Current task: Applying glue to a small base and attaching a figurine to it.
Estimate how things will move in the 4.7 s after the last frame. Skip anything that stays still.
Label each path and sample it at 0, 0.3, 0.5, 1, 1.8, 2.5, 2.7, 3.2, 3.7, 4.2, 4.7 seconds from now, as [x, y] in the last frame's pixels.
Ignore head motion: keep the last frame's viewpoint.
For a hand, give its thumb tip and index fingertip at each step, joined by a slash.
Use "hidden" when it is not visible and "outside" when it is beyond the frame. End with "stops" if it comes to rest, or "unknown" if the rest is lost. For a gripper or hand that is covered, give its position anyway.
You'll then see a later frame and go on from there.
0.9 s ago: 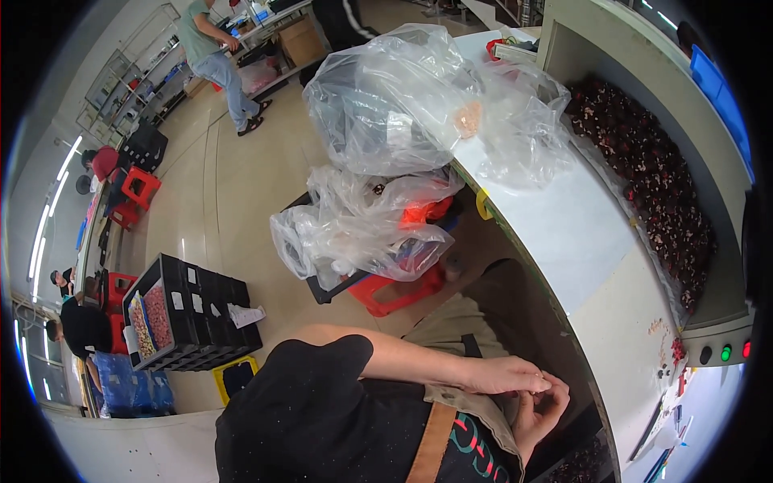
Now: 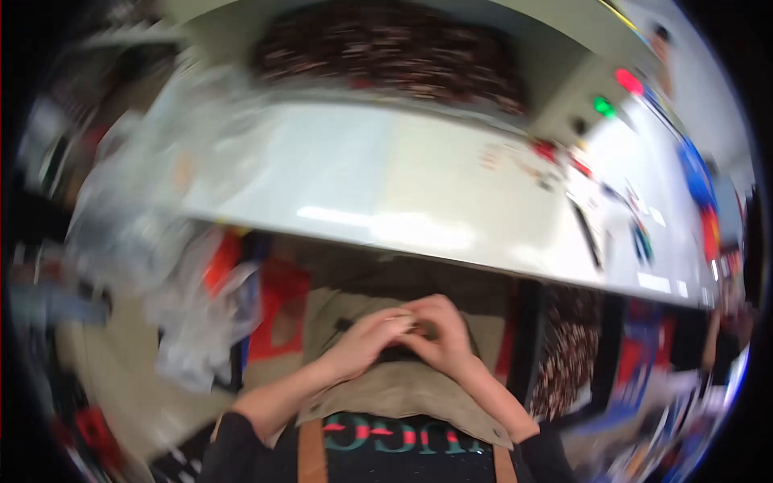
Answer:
small brown figurine: [419, 327] [416, 325] [420, 325] [427, 324] [427, 326] [432, 326] [438, 336] [444, 337] [441, 334] [428, 322] [434, 338]
left hand: [402, 321]/[419, 319] [406, 314]/[425, 314] [410, 312]/[428, 316] [416, 306]/[433, 312] [418, 310]/[430, 312] [440, 340]/[444, 318] [445, 349]/[454, 323] [447, 349]/[455, 321] [443, 346]/[449, 319] [433, 344]/[436, 319] [425, 328]/[450, 327]
right hand: [400, 336]/[409, 315] [414, 334]/[427, 320] [421, 336]/[435, 321] [427, 337]/[444, 325] [428, 340]/[447, 326] [465, 337]/[476, 318] [468, 335]/[466, 328] [483, 332]/[471, 330] [474, 329]/[461, 328] [452, 334]/[456, 324] [425, 344]/[447, 325]

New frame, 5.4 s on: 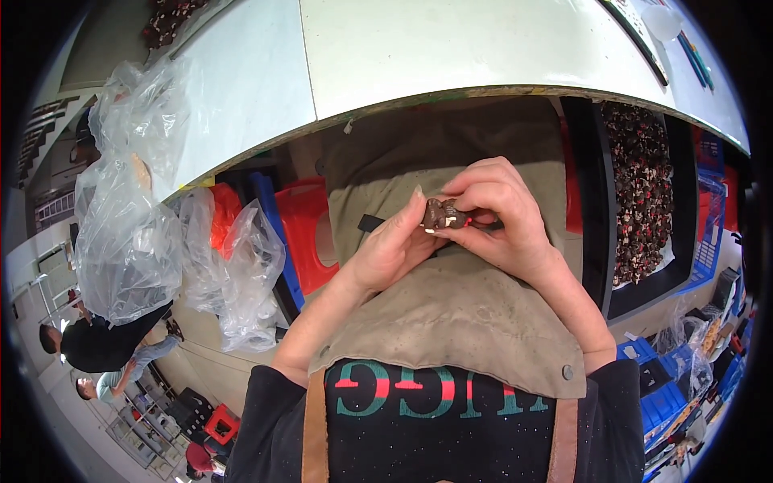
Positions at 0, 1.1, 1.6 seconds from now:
small brown figurine: [443, 216] [664, 186] hidden
left hand: [409, 188]/[477, 205] [447, 182]/[458, 214] outside
right hand: [445, 225]/[466, 198] [657, 175]/[665, 169] outside/[512, 21]

